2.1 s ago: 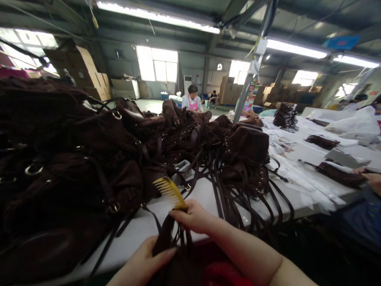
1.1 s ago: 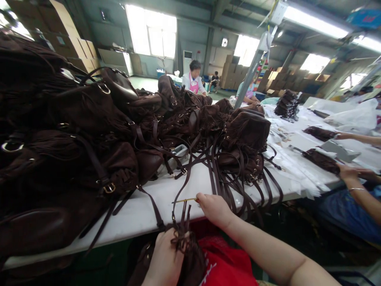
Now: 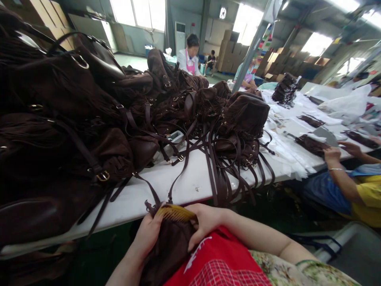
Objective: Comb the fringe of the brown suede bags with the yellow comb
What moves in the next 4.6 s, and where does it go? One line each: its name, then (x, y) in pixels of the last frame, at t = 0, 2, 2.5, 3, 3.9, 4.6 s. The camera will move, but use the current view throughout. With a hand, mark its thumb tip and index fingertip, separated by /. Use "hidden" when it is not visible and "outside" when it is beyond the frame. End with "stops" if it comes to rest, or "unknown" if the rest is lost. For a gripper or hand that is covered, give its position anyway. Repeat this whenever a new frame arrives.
yellow wide-tooth comb: (183, 214) hidden hidden (168, 172) (164, 206) (179, 143)
brown suede fringed bag: (168, 248) (152, 243) (157, 243) (162, 244) (165, 253) (165, 254)
left hand: (170, 204)/(172, 209) (169, 234)/(171, 222) unknown

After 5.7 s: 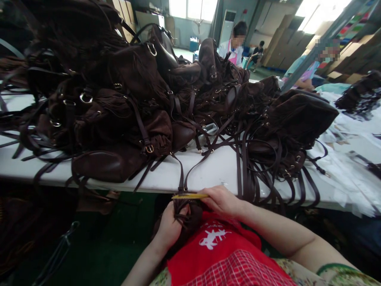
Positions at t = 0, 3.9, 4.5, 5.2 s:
yellow wide-tooth comb: (196, 196) (228, 172) stops
brown suede fringed bag: (182, 226) (157, 275) (164, 254) (167, 271)
left hand: (187, 205)/(188, 211) (174, 267)/(172, 254) (199, 238)/(195, 242) outside/(166, 273)
right hand: (202, 199)/(198, 200) (205, 221)/(201, 210) (166, 228)/(167, 221) (178, 234)/(175, 220)

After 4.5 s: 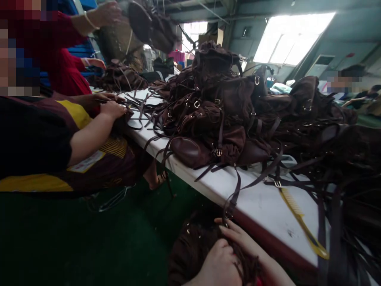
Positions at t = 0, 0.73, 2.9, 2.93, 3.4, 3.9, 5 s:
brown suede fringed bag: (205, 254) (233, 268) (209, 228) (209, 230) (223, 234) outside outside
left hand: (245, 273)/(239, 272) outside/(242, 266) (201, 220)/(213, 215) (201, 220)/(213, 215) (169, 218)/(170, 208) outside (222, 255)/(222, 248)
right hand: (221, 228)/(215, 223) (246, 240)/(238, 224) (220, 239)/(222, 226) (220, 242)/(219, 229) (241, 247)/(237, 249) outside (218, 239)/(218, 226)

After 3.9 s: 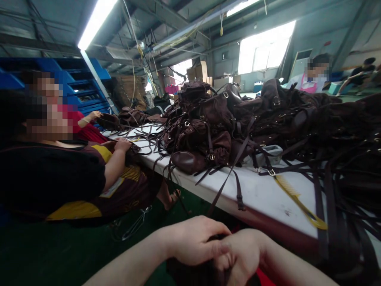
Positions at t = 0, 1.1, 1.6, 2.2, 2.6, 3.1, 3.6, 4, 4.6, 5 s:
brown suede fringed bag: (202, 266) (208, 269) (200, 270) (195, 273) outside outside (204, 273) (197, 274) (198, 283) (200, 282)
left hand: (233, 248)/(235, 239) (221, 238)/(225, 237) (215, 233)/(220, 233) (210, 235)/(215, 236) (209, 268)/(214, 267) (220, 254)/(229, 249) (234, 241)/(233, 254) (227, 232)/(227, 242) (230, 235)/(231, 246) (238, 248)/(241, 247)
right hand: outside/(228, 280) (217, 226)/(217, 216) (232, 277)/(221, 234) (231, 268)/(220, 249) outside/(217, 276) (231, 236)/(226, 242) (230, 215)/(228, 214) outside/(226, 251) (242, 251)/(237, 258) (234, 231)/(231, 235)

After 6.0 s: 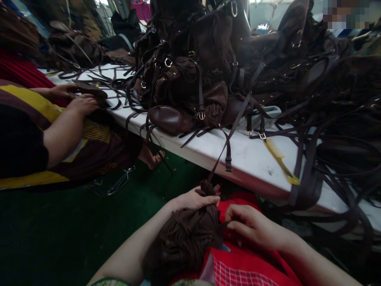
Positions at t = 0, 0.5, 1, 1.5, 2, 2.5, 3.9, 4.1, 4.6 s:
yellow wide-tooth comb: (281, 162) (281, 162) (281, 162) (281, 162) (281, 162) (278, 155) (233, 187) (227, 198) (231, 201)
brown suede fringed bag: (186, 241) (189, 244) (196, 231) (213, 221) (226, 212) (218, 209) (200, 222) (200, 226) (208, 242)
left hand: (221, 199)/(218, 205) (228, 223)/(225, 226) (238, 196)/(228, 203) (265, 188)/(256, 191) (252, 204)/(253, 205) (243, 200)/(245, 211) (228, 205)/(230, 205) (231, 210)/(232, 209) (246, 223)/(248, 229)
right hand: (228, 225)/(229, 228) (221, 203)/(220, 201) (225, 253)/(197, 224) (231, 196)/(217, 193) (244, 185)/(237, 181) (273, 167)/(275, 155) (248, 195)/(239, 191) (238, 207)/(230, 203) (242, 217)/(232, 205)

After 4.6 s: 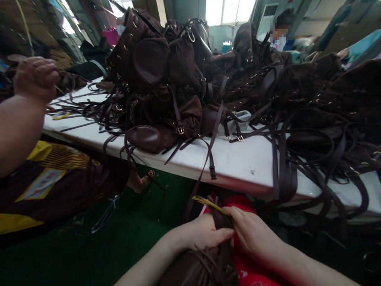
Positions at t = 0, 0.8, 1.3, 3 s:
yellow wide-tooth comb: (221, 210) (222, 211) (223, 212) (233, 208)
brown suede fringed bag: (199, 265) outside hidden (197, 264)
left hand: (234, 232)/(238, 237) (253, 280)/(243, 277) unknown
right hand: (233, 225)/(222, 215) (226, 212)/(228, 218) (234, 218)/(225, 214) (235, 213)/(236, 219)

